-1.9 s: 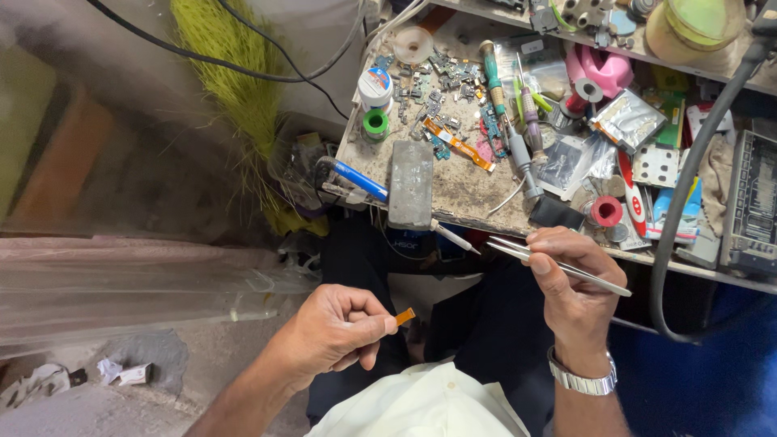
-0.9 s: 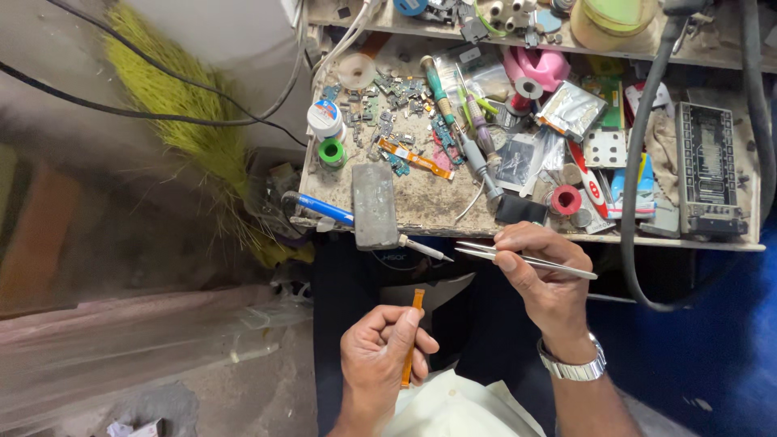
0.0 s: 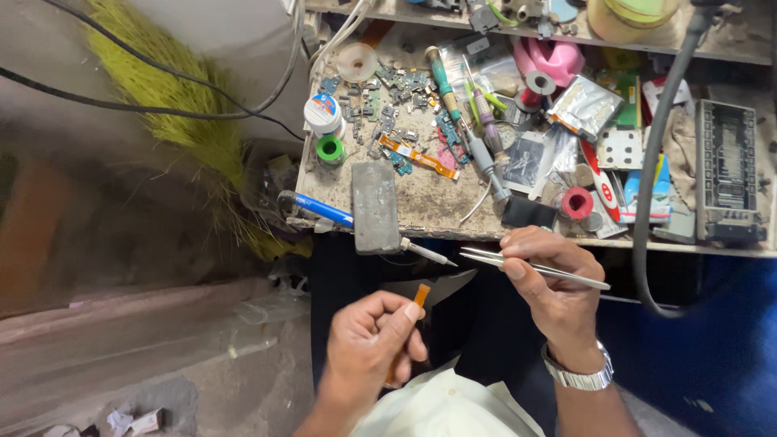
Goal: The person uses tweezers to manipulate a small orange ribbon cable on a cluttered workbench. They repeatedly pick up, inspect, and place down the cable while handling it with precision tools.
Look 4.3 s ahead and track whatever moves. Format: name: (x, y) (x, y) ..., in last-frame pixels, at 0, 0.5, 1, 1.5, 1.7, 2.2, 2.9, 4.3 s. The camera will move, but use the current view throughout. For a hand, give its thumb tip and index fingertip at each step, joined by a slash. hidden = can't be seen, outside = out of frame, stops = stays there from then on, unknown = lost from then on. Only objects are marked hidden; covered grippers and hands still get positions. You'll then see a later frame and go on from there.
small orange ribbon cable: (418, 301) (400, 283) stops
left hand: (412, 309)/(420, 320) (388, 286)/(389, 303) (387, 285)/(386, 301) stops

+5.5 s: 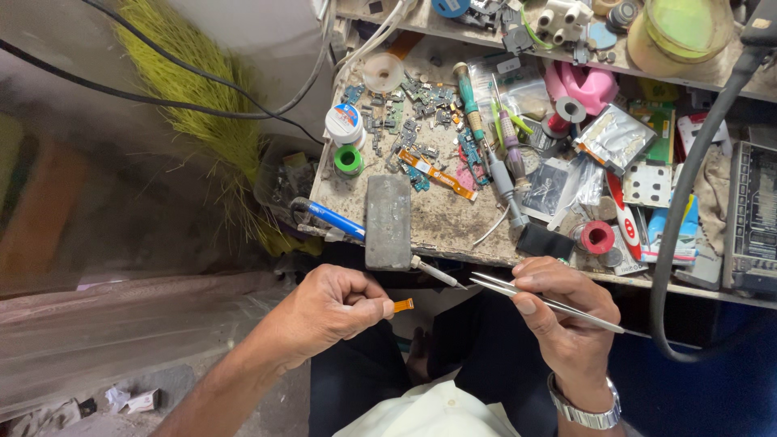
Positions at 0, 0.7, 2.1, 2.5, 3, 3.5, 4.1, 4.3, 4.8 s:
small orange ribbon cable: (401, 306) (410, 306) (454, 328) (457, 343) (457, 345) (453, 346) (451, 346) (375, 334) (267, 222)
metal tweezers: (546, 302) (548, 302) (536, 328) (525, 336) (522, 335) (518, 333) (523, 329) (562, 278) (447, 125)
left hand: (390, 306)/(390, 315) (397, 306)/(398, 320) (444, 341)/(449, 348) (449, 356)/(453, 363) (449, 359)/(452, 365) (445, 358)/(448, 366) (437, 355)/(440, 364) (380, 328)/(388, 323) (282, 232)/(281, 210)
right hand: (516, 296)/(523, 282) (517, 297)/(524, 281) (495, 329)/(483, 318) (476, 339)/(469, 334) (473, 341)/(469, 338) (470, 341)/(466, 340) (482, 331)/(474, 330) (553, 295)/(531, 271) (456, 139)/(450, 110)

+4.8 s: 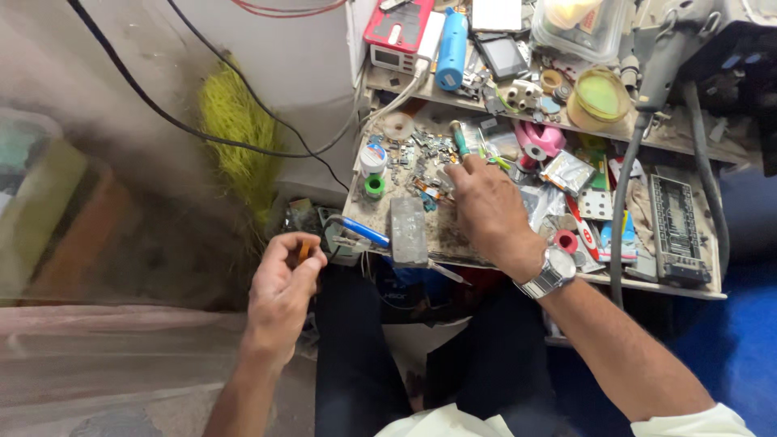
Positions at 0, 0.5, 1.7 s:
metal tweezers: (447, 181) hidden (470, 191)
blue-handled soldering iron: (382, 240) (380, 237) (212, 253)
gray rectangular block: (408, 231) (407, 230) (499, 139)
left hand: (316, 260)/(315, 243) (353, 237)/(364, 217) (164, 260)/(153, 238)
right hand: (453, 191)/(447, 171) (386, 228)/(420, 190) (486, 163)/(498, 122)

